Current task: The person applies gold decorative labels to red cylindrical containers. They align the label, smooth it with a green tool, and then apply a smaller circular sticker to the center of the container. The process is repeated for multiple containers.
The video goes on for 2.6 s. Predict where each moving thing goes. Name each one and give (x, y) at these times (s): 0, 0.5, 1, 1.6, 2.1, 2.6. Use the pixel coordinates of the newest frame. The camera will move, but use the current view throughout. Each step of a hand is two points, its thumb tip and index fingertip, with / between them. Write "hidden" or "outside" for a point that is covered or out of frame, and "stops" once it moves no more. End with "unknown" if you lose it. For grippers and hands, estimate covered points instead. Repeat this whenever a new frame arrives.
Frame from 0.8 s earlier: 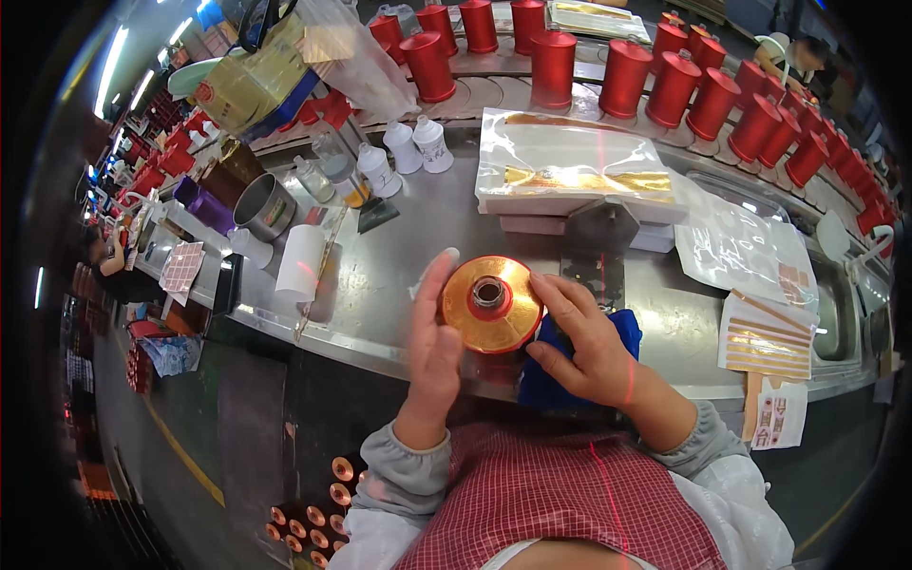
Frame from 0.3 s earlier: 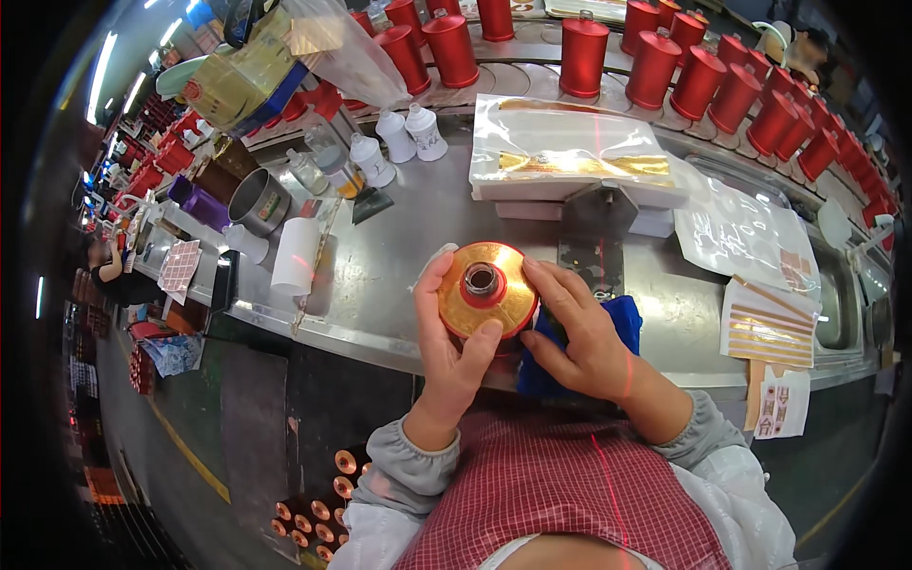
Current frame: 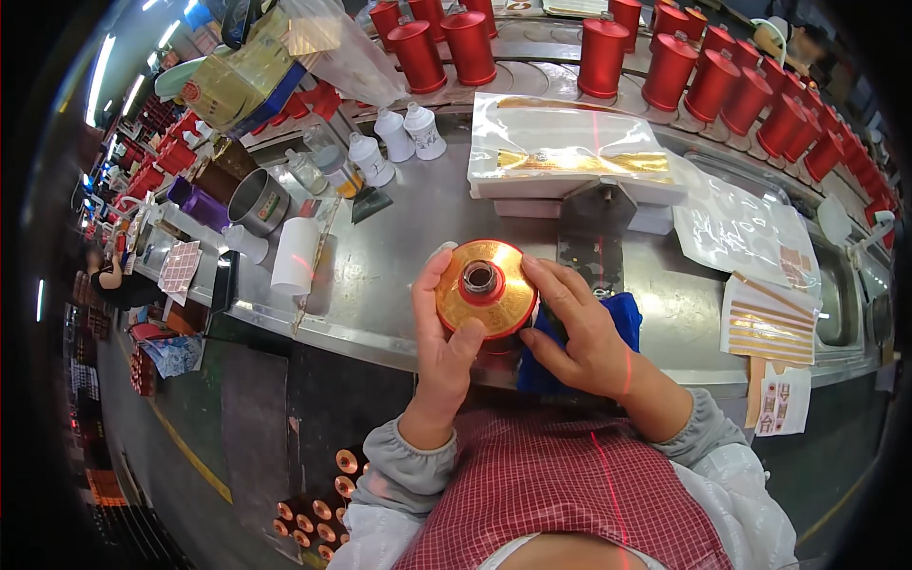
red cylindrical container with gold top: (484, 291) (485, 290) (484, 285) (494, 283) (507, 284) (495, 290)
green smoothing tool: hidden hidden hidden (546, 366) (555, 234) (539, 209)
small white wiping cloth: (443, 252) (440, 264) (502, 323) hidden hidden (454, 254)
left hand: (488, 322)/(445, 254) (451, 315)/(428, 256) (527, 344)/(512, 315) (526, 326)/(435, 248) (538, 337)/(450, 237) (512, 340)/(450, 248)
right hand: (530, 336)/(527, 259) (532, 335)/(527, 260) (562, 319)/(549, 258) (550, 356)/(542, 334) (550, 212)/(556, 189) (530, 201)/(532, 175)

